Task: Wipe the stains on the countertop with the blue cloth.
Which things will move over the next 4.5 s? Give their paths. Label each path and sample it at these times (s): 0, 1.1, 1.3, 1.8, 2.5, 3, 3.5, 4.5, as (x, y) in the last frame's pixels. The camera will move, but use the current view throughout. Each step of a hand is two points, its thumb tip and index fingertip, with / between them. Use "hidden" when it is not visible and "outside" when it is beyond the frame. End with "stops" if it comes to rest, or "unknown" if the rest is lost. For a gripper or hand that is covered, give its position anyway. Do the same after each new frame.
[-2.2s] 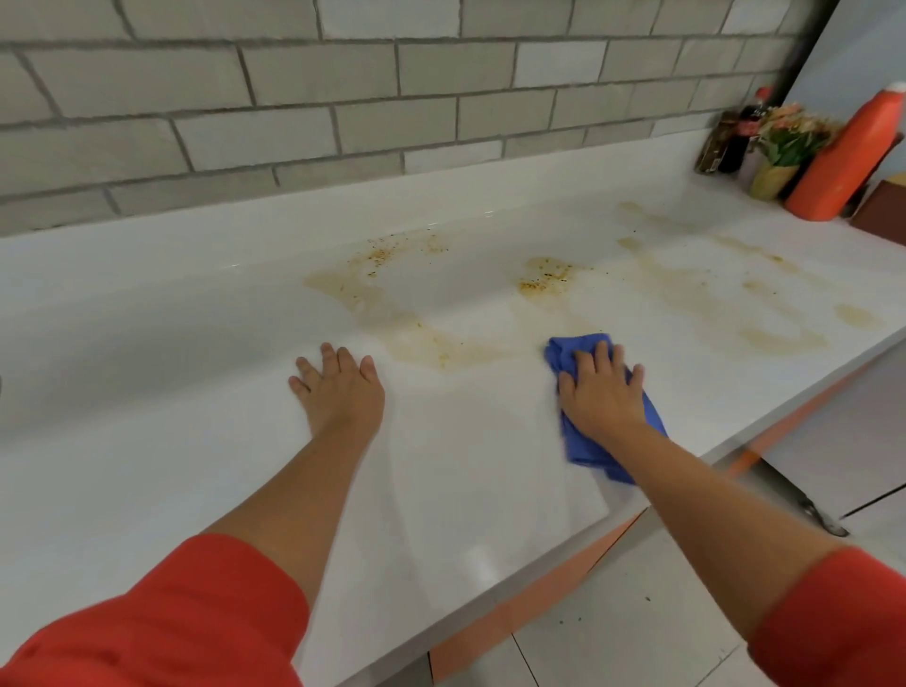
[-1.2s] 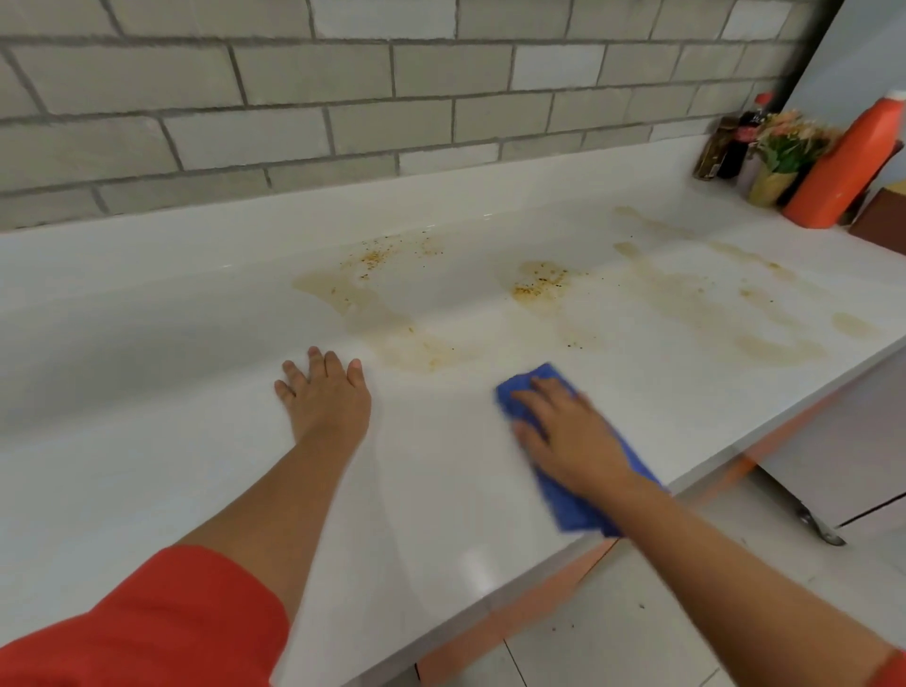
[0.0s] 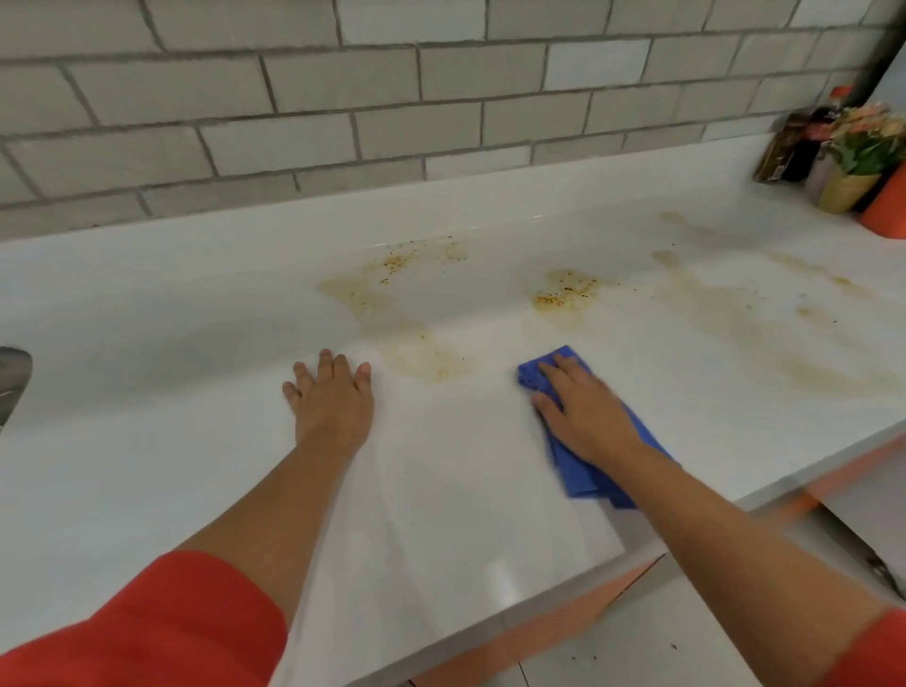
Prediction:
blue cloth: (592, 429) (482, 429) (463, 380) (396, 462) (421, 372) (379, 346) (360, 412) (328, 308)
left hand: (358, 367)/(335, 354) (335, 355)/(333, 351) (329, 351)/(331, 347) (384, 394)/(386, 377) (442, 343)/(419, 317) (394, 322)/(375, 299) (385, 377)/(359, 346) (342, 288)/(322, 267)
right hand: (535, 391)/(543, 359) (427, 392)/(432, 365) (421, 345)/(438, 320) (406, 393)/(387, 357) (479, 354)/(478, 345) (482, 352)/(476, 348) (493, 350)/(474, 339) (445, 351)/(454, 291)

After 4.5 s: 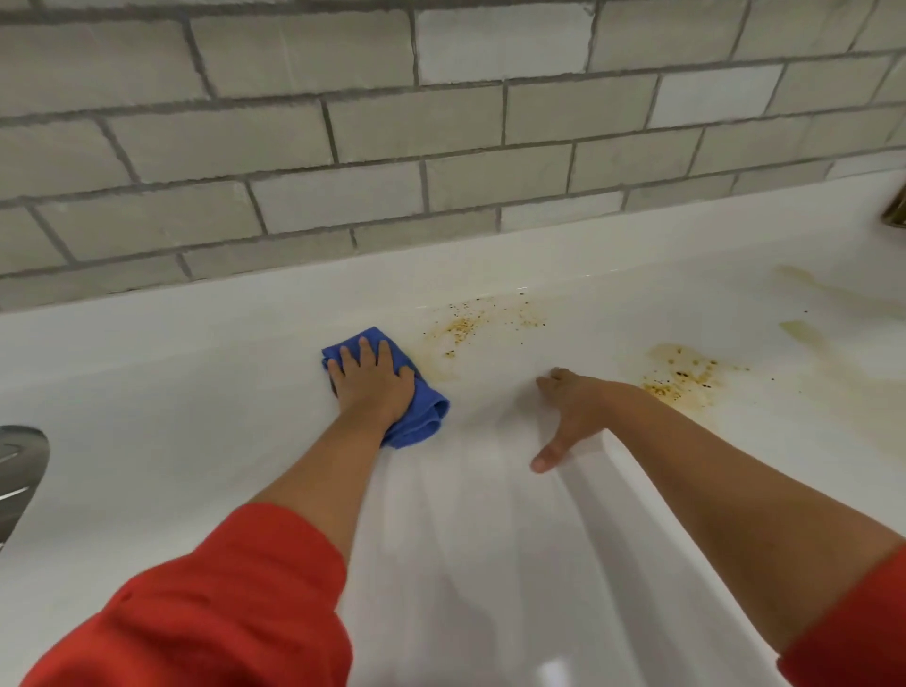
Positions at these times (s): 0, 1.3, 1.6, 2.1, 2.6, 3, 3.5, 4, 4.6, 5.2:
blue cloth: (385, 387) (405, 366) (429, 360) (430, 364) (463, 387) (460, 352) (441, 343) (438, 352) (479, 344) (460, 324)
left hand: (403, 365)/(379, 337) (421, 340)/(410, 321) (446, 336)/(440, 313) (446, 338)/(441, 320) (482, 356)/(489, 333) (475, 330)/(474, 310) (458, 320)/(444, 308) (454, 330)/(441, 310) (493, 321)/(497, 305) (479, 307)/(485, 296)

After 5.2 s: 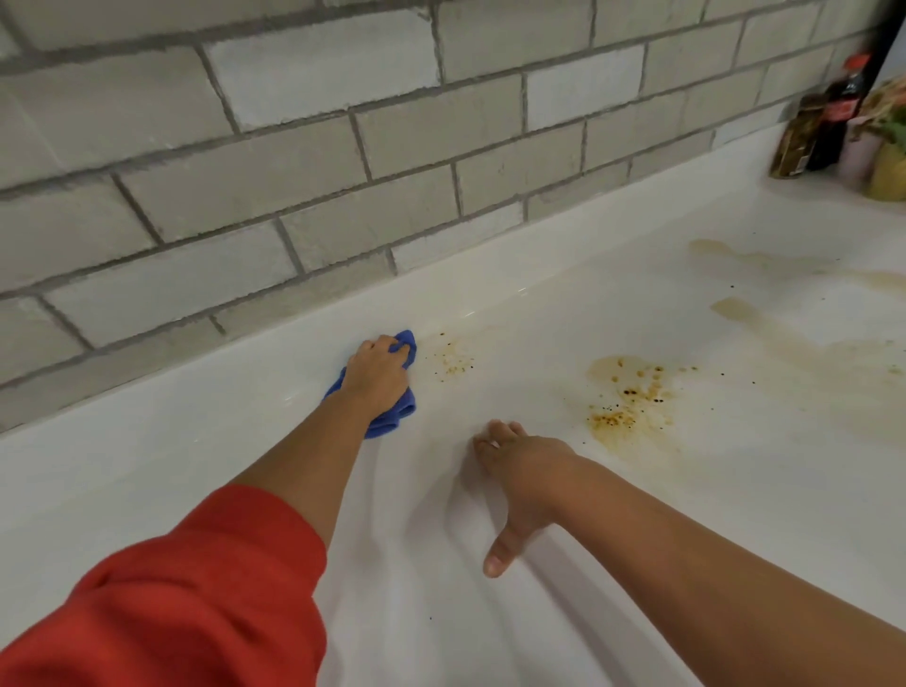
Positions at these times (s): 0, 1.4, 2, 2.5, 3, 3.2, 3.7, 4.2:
blue cloth: (378, 385) (392, 572) outside outside outside outside (544, 592) (727, 593)
left hand: (395, 362)/(400, 346) (419, 529)/(383, 482) outside outside/(719, 631) outside/(487, 669) outside/(687, 664) (559, 539)/(526, 488) (770, 534)/(708, 471)
right hand: (488, 564)/(473, 433) (726, 581)/(725, 516) (795, 666)/(766, 543) (795, 662)/(787, 536) (807, 664)/(813, 574) outside/(807, 571) (842, 601)/(765, 532) (862, 477)/(808, 455)

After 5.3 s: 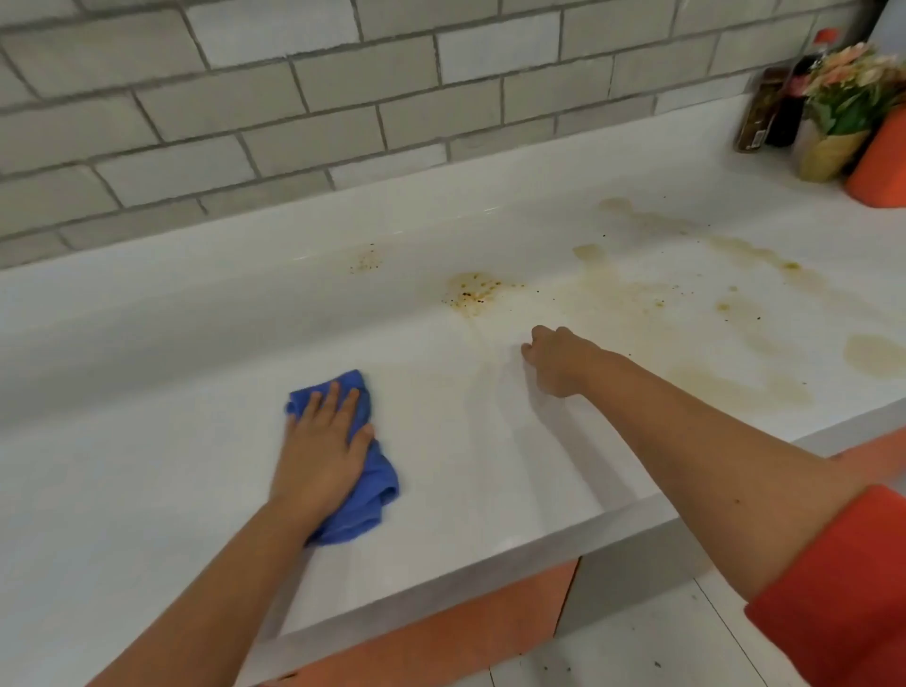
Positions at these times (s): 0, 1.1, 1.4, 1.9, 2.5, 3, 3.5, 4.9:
blue cloth: (341, 458) (417, 446) (407, 365) (311, 351) (333, 328) (365, 291) (351, 278) (407, 270)
left hand: (373, 416)/(350, 381) (443, 404)/(428, 364) (429, 337)/(415, 308) (329, 322)/(321, 301) (348, 299)/(346, 276) (377, 266)/(373, 249) (356, 251)/(355, 246) (419, 249)/(428, 234)
right hand: (548, 366)/(535, 350) (540, 366)/(536, 363) (532, 368)/(533, 363) (452, 332)/(460, 340) (411, 256)/(414, 251) (444, 252)/(450, 264) (430, 257)/(453, 261) (448, 251)/(452, 258)

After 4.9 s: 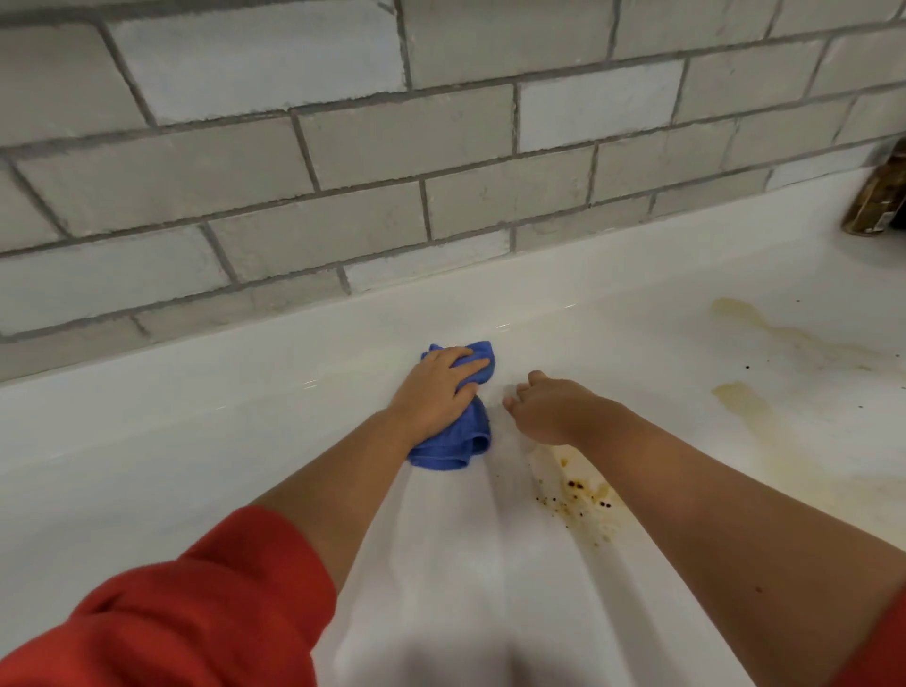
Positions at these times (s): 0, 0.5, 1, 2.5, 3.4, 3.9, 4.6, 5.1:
blue cloth: (453, 407) (324, 403) (364, 612) (467, 498) (555, 569) (511, 527) (548, 561) outside
left hand: (472, 378)/(482, 353) (344, 378)/(355, 365) (412, 630)/(446, 529) (500, 474)/(497, 423) (606, 547)/(591, 476) (552, 501)/(529, 444) (597, 535)/(561, 467) outside
right hand: (521, 389)/(519, 390) (497, 398)/(511, 392) (495, 399)/(512, 390) outside/(692, 657) outside/(692, 659) outside outside outside

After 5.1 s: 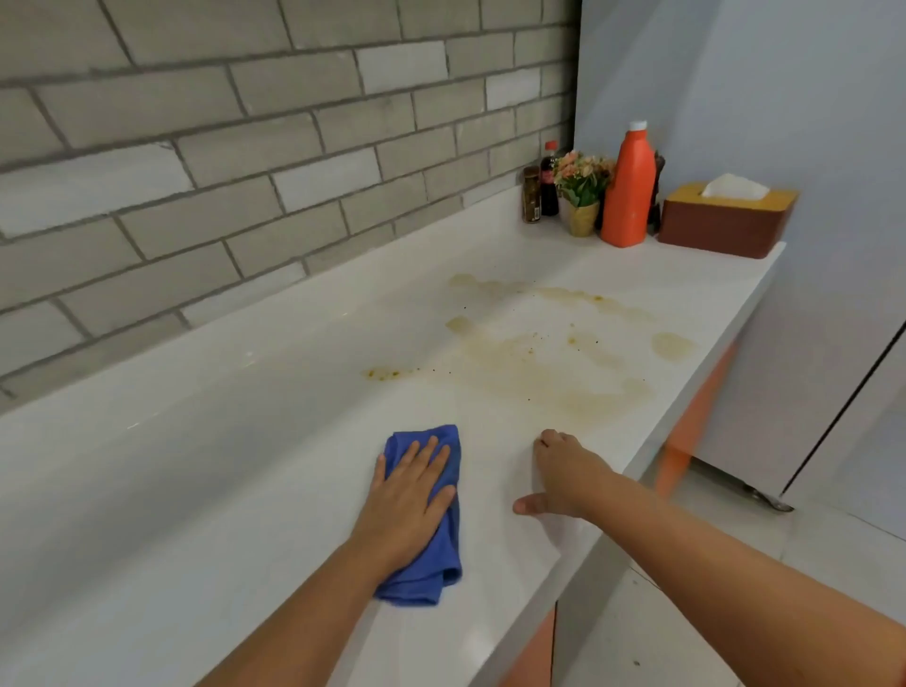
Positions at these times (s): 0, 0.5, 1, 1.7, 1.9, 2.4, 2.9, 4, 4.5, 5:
blue cloth: (420, 514) (417, 518) (299, 619) outside (447, 608) (403, 553) (525, 532) (380, 493) (342, 438) (387, 409)
left hand: (464, 485)/(443, 437) (442, 483)/(425, 442) (327, 567)/(286, 532) (370, 643)/(307, 604) (479, 563)/(431, 518) (414, 509)/(378, 483) (456, 454)/(458, 427) (248, 423)/(244, 412) stops
right hand: (508, 500)/(536, 435) (510, 502)/(541, 455) (512, 498)/(541, 451) (518, 537)/(502, 529) (534, 530)/(522, 531) (598, 517)/(576, 515) (473, 514)/(493, 462) (311, 497)/(333, 458) (293, 434)/(303, 402) (346, 401)/(358, 375)

